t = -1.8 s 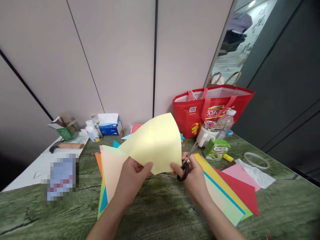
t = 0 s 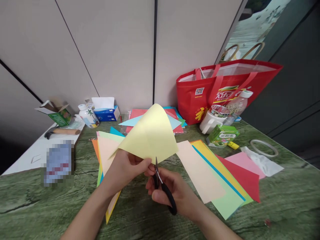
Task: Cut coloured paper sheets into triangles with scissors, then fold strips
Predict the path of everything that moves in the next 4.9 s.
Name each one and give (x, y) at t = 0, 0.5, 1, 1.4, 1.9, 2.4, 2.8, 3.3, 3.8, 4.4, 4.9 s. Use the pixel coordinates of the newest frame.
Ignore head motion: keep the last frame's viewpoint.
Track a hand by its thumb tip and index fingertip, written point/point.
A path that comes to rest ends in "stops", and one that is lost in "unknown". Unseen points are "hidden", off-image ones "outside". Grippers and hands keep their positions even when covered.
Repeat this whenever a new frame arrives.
left hand: (154, 161)/(153, 156) (153, 162)/(153, 159) (153, 162)/(154, 159) (154, 161)/(154, 159) (155, 161)/(155, 162) (154, 162)/(154, 161) (154, 163)/(154, 162) (155, 162)/(155, 162) (149, 152)/(148, 145) (153, 161)/(153, 149) (153, 160)/(154, 151)
right hand: (151, 198)/(147, 181) (149, 200)/(146, 182) (149, 198)/(147, 181) (148, 198)/(148, 183) (148, 192)/(150, 184) (147, 194)/(150, 183) (147, 198)/(150, 184) (148, 191)/(151, 186) (147, 189)/(150, 183) (147, 195)/(153, 180) (149, 191)/(152, 181)

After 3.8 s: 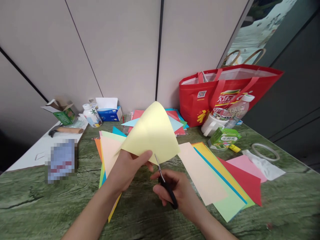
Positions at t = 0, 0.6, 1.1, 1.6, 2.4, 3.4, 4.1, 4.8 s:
pale yellow folded paper sheet: (150, 135) (149, 135) (148, 135) (148, 134) (144, 134) (144, 134) (144, 134) (146, 137)
black-handled scissors: (163, 181) (165, 183) (164, 182) (165, 182) (167, 184) (168, 184) (168, 184) (171, 186)
left hand: (154, 151)/(152, 144) (158, 159)/(157, 148) (157, 159)/(158, 150) (157, 161)/(159, 152) (160, 161)/(158, 152) (159, 161)/(158, 153) (161, 162)/(160, 156) (161, 165)/(161, 151)

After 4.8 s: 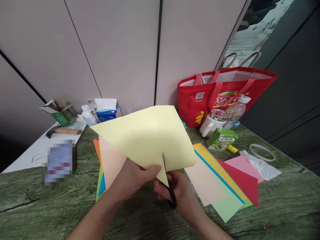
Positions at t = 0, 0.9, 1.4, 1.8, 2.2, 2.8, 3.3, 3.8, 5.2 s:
pale yellow folded paper sheet: (145, 138) (145, 136) (124, 125) (131, 128) (138, 133) (143, 138) (143, 137) (143, 137) (146, 140)
black-handled scissors: (170, 187) (170, 188) (161, 185) (163, 184) (169, 192) (172, 184) (173, 184) (174, 184) (176, 183)
left hand: (160, 166)/(160, 152) (153, 152)/(151, 136) (142, 147)/(140, 136) (145, 151)/(144, 141) (152, 155)/(149, 143) (156, 159)/(150, 142) (156, 159)/(153, 152) (156, 159)/(151, 149) (163, 165)/(162, 160)
right hand: (150, 191)/(157, 187) (152, 185)/(156, 181) (148, 203)/(155, 184) (154, 199)/(148, 173) (152, 201)/(155, 180) (152, 197)/(158, 181) (153, 190)/(159, 181) (153, 192)/(161, 182) (156, 185)/(160, 180)

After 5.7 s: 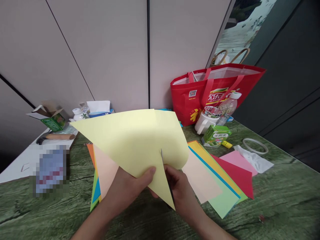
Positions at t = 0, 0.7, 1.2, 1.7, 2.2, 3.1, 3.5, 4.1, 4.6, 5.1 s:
pale yellow folded paper sheet: (138, 143) (130, 138) (129, 137) (128, 138) (128, 139) (130, 145) (130, 145) (130, 145) (135, 142) (135, 147)
black-handled scissors: (169, 184) (169, 185) (172, 184) (172, 183) (172, 183) (175, 179) (175, 180) stops
left hand: (154, 167)/(151, 158) (148, 158)/(142, 146) (150, 161)/(144, 151) (150, 162)/(142, 148) (150, 163)/(143, 149) (153, 168)/(148, 153) (154, 168)/(148, 153) (154, 167)/(146, 152) (143, 157)/(141, 147) (144, 159)/(139, 148)
right hand: (147, 192)/(155, 186) (148, 189)/(153, 177) (151, 187)/(155, 170) (151, 187)/(154, 174) (148, 192)/(155, 178) (153, 186)/(159, 168) (151, 187)/(159, 171) (152, 189)/(158, 173) (153, 181)/(158, 172) (153, 182)/(155, 165)

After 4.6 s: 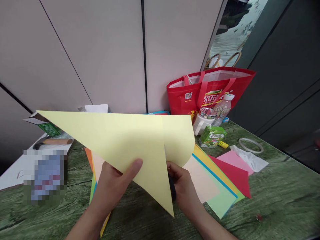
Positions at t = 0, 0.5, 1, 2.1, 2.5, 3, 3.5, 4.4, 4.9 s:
pale yellow folded paper sheet: (133, 145) (133, 150) (137, 151) (138, 153) (142, 157) (142, 157) (142, 156) (142, 158) (143, 160)
black-handled scissors: (171, 185) (171, 183) (173, 182) (175, 180) (177, 178) (177, 178) (178, 179) (178, 180) (179, 177)
left hand: (140, 159)/(138, 150) (141, 162)/(136, 151) (144, 164)/(139, 153) (145, 166)/(140, 158) (148, 169)/(145, 157) (149, 168)/(144, 157) (149, 170)/(145, 159) (146, 163)/(140, 151) (146, 166)/(141, 154)
right hand: (151, 183)/(155, 174) (150, 184)/(152, 167) (154, 180)/(155, 163) (152, 180)/(157, 169) (156, 177)/(162, 165) (156, 177)/(159, 161) (156, 175)/(158, 162) (157, 174)/(160, 164) (161, 171)/(162, 160)

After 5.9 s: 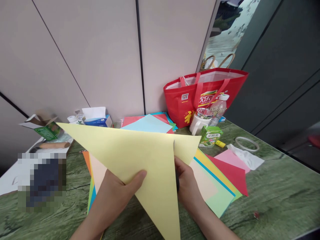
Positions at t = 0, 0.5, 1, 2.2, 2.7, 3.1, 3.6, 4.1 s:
pale yellow folded paper sheet: (142, 162) (145, 165) (146, 165) (117, 155) (108, 162) (106, 158) (101, 155) (101, 155)
black-handled scissors: (178, 179) (180, 178) (179, 178) (163, 179) (162, 176) (163, 174) (163, 170) (168, 176)
pale yellow paper strip: hidden hidden hidden (171, 215) (171, 215) (171, 215) (171, 215) (173, 198)
left hand: (145, 169)/(140, 158) (147, 173)/(143, 161) (148, 172)/(144, 162) (117, 151)/(114, 146) (103, 160)/(94, 148) (114, 158)/(115, 147) (140, 139)/(139, 132) unknown
right hand: (158, 171)/(159, 160) (159, 171)/(162, 159) (160, 171)/(162, 161) (156, 177)/(157, 169) (170, 183)/(161, 172) (170, 184)/(162, 170) (168, 182)/(163, 168) (181, 182)/(166, 172)

